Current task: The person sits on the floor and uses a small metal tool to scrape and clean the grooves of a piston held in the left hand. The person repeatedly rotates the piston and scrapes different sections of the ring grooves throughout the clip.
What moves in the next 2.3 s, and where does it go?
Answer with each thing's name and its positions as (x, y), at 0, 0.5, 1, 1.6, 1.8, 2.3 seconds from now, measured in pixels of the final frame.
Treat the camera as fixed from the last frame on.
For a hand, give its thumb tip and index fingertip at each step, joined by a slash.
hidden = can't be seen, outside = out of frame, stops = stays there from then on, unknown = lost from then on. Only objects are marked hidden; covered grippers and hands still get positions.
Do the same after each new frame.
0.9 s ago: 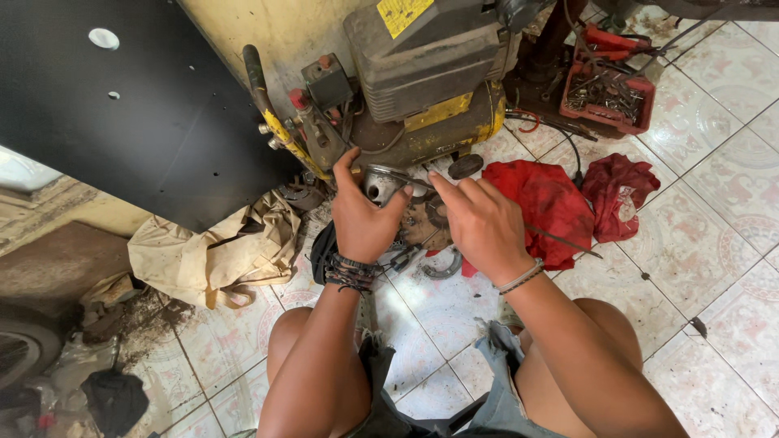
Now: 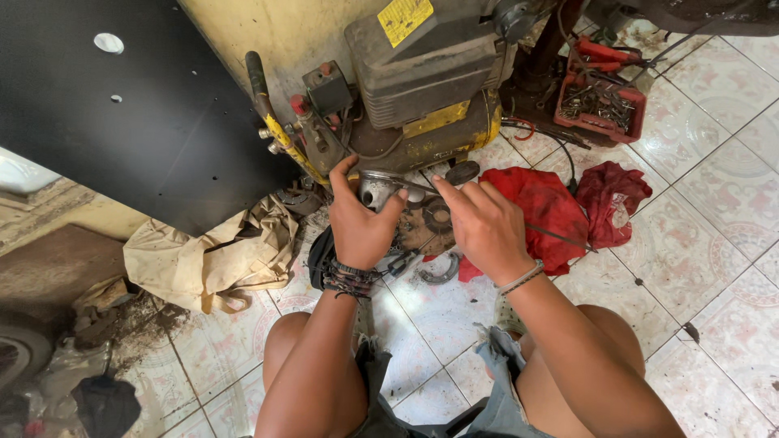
silver metal piston: (380, 191) (389, 194) (401, 199) (386, 194) stops
long thin metal scraping blade: (481, 212) (479, 211) (488, 216) (480, 215) (484, 215) (511, 225)
left hand: (402, 188)/(353, 155) (410, 194)/(365, 161) (422, 201)/(375, 165) (404, 192)/(357, 160) stops
right hand: (455, 199)/(435, 181) (448, 195)/(430, 179) (447, 198)/(430, 183) (450, 200)/(433, 184) (453, 200)/(434, 185) (469, 205)/(451, 188)

